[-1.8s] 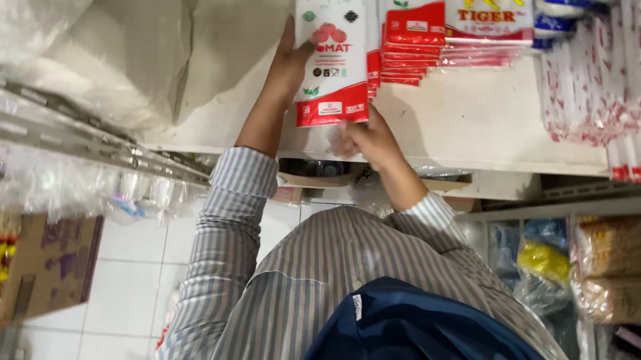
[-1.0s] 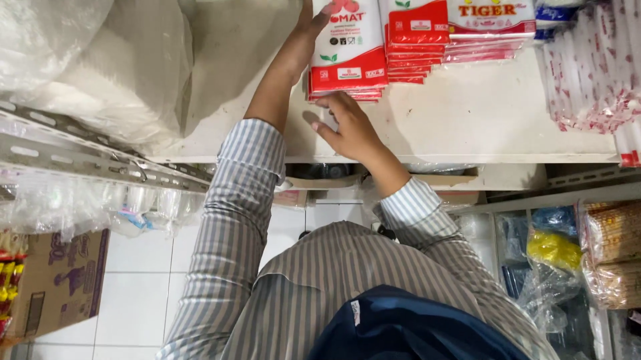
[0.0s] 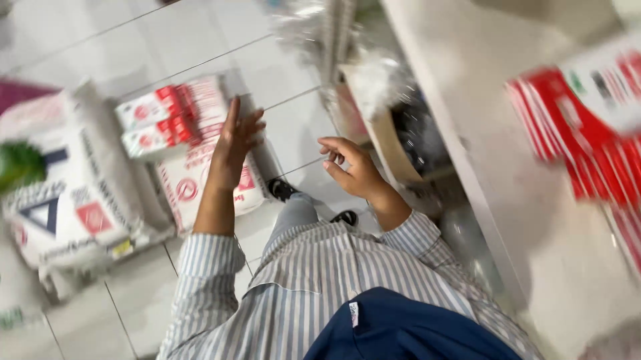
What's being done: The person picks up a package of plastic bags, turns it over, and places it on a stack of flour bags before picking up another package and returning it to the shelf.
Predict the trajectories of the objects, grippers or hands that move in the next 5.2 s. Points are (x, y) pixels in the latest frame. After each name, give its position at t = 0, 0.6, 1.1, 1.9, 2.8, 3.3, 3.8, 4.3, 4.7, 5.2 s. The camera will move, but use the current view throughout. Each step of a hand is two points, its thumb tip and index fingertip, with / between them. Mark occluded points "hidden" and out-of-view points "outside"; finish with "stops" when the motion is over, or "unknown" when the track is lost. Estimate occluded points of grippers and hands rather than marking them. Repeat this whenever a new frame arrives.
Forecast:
white and red Tomat plastic bag pack: (150, 107) (150, 107) (150, 107) (158, 125) (95, 123) (13, 128) (133, 132) (198, 109) (224, 121) (330, 109)
left hand: (227, 133)/(235, 102) (94, 199)/(122, 173) (65, 193)/(94, 180) (151, 178)/(168, 179) (100, 176)/(128, 166) outside/(38, 113) (107, 130)/(152, 102) (157, 114)/(175, 69) (173, 106)/(254, 92) (284, 84)/(356, 85)
right hand: (325, 165)/(320, 141) (180, 175)/(164, 164) (137, 123)/(129, 117) (184, 125)/(177, 107) (135, 119)/(132, 116) (84, 187)/(51, 160) (107, 130)/(88, 80) (212, 131)/(207, 112) (252, 116)/(281, 73) (329, 146)/(377, 112)

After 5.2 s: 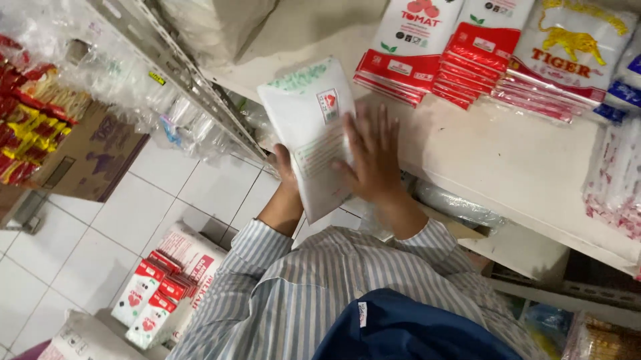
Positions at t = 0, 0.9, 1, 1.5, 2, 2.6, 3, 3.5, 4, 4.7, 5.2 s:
white and red Tomat plastic bag pack: (314, 135) (423, 24) (439, 17) (437, 27) (487, 18) stops
white and red Tomat plastic bag pack: (138, 292) (138, 292) (138, 292) (138, 292) (138, 292) (138, 292) (138, 292) (138, 292) (138, 292) (158, 245) (143, 243)
left hand: (269, 143)/(319, 112) (442, 10)/outside outside outside (443, 24)/(438, 11) (201, 249)/(219, 225) (195, 300)/(210, 279) (178, 326)/(186, 316) (194, 303)/(203, 297) (228, 287)/(233, 281) (210, 289)/(217, 281)
right hand: (331, 164)/(348, 116) (454, 58)/(437, 50) (476, 40)/(458, 36) (422, 93)/(416, 70) (452, 74)/(445, 60) (351, 107)/(345, 98) (236, 190)/(224, 187) (173, 236)/(166, 238) (197, 236)/(195, 239) (216, 236)/(211, 228) (209, 225)/(210, 229)

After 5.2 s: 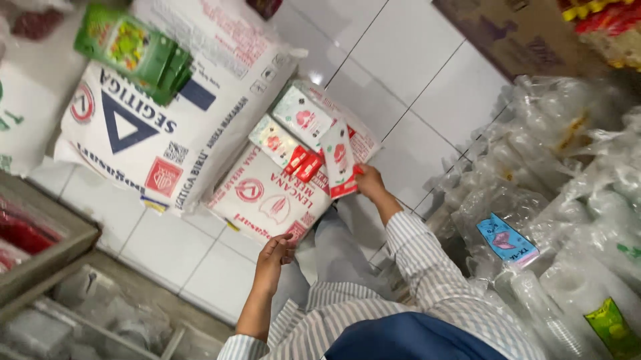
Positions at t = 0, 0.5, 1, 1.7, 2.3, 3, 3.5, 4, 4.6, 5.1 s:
white and red Tomat plastic bag pack: (340, 159) outside outside outside outside outside outside outside outside outside
left hand: (282, 240)/(291, 237) (207, 295)/(264, 249) (281, 344)/(346, 315) outside outside outside outside outside outside outside
right hand: (356, 174)/(350, 168) (313, 338)/(313, 305) outside outside outside outside outside outside outside outside

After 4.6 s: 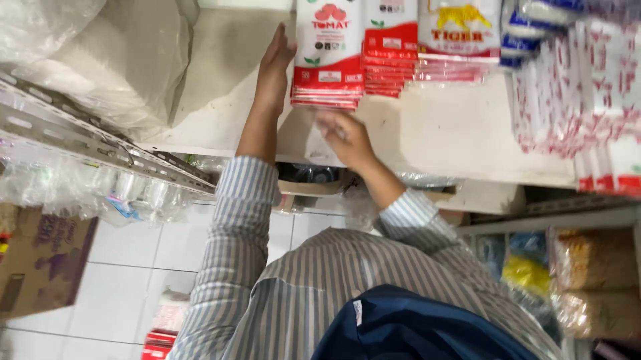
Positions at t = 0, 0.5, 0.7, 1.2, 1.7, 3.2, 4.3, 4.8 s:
white and red Tomat plastic bag pack: (157, 350) (157, 350) (157, 350) (157, 350) (157, 350) (154, 354) outside (180, 326)
left hand: (289, 45)/(280, 21) (168, 267)/(181, 235) outside/(163, 327) outside outside outside outside outside/(156, 316)
right hand: (323, 129)/(317, 114) (250, 228)/(238, 223) (220, 286)/(207, 284) outside (166, 339)/(165, 340) (137, 349)/(136, 348) outside outside

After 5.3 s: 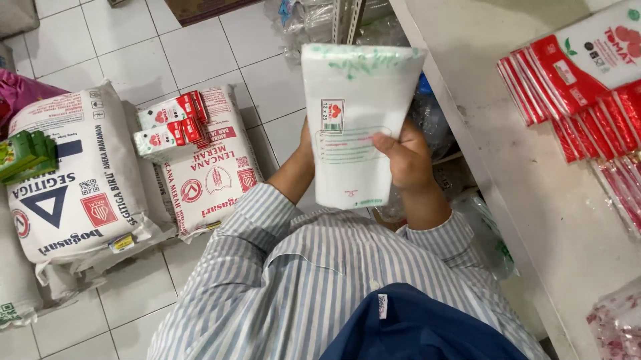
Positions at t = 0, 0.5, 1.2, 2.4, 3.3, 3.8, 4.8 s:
white and red Tomat plastic bag pack: (357, 124) (362, 107) (587, 35) (590, 139) stops
white and red Tomat plastic bag pack: (166, 113) (166, 113) (166, 113) (166, 113) (166, 113) (166, 113) (179, 132)
left hand: (321, 100)/(350, 96) (319, 92)/(376, 84) (501, 22)/(528, 47) outside (218, 169)/(235, 186) (122, 172)/(134, 174) (196, 197)/(203, 196)
right hand: (379, 138)/(369, 120) (325, 164)/(343, 115) (427, 153)/(505, 104) (594, 118)/(577, 117) (338, 141)/(336, 147) (219, 103)/(225, 109) (201, 129)/(199, 114)

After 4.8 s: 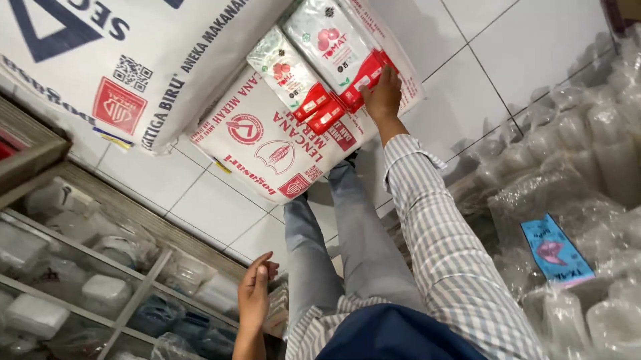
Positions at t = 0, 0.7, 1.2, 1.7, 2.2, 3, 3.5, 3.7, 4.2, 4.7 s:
white and red Tomat plastic bag pack: (335, 50) (364, 36) (396, 201) outside outside outside outside outside outside outside
left hand: (262, 265)/(270, 254) (276, 249)/(285, 241) (237, 307)/(257, 293) outside outside outside outside outside outside outside
right hand: (361, 88)/(386, 63) (368, 78)/(381, 62) (414, 217)/(413, 201) outside outside outside outside outside outside outside

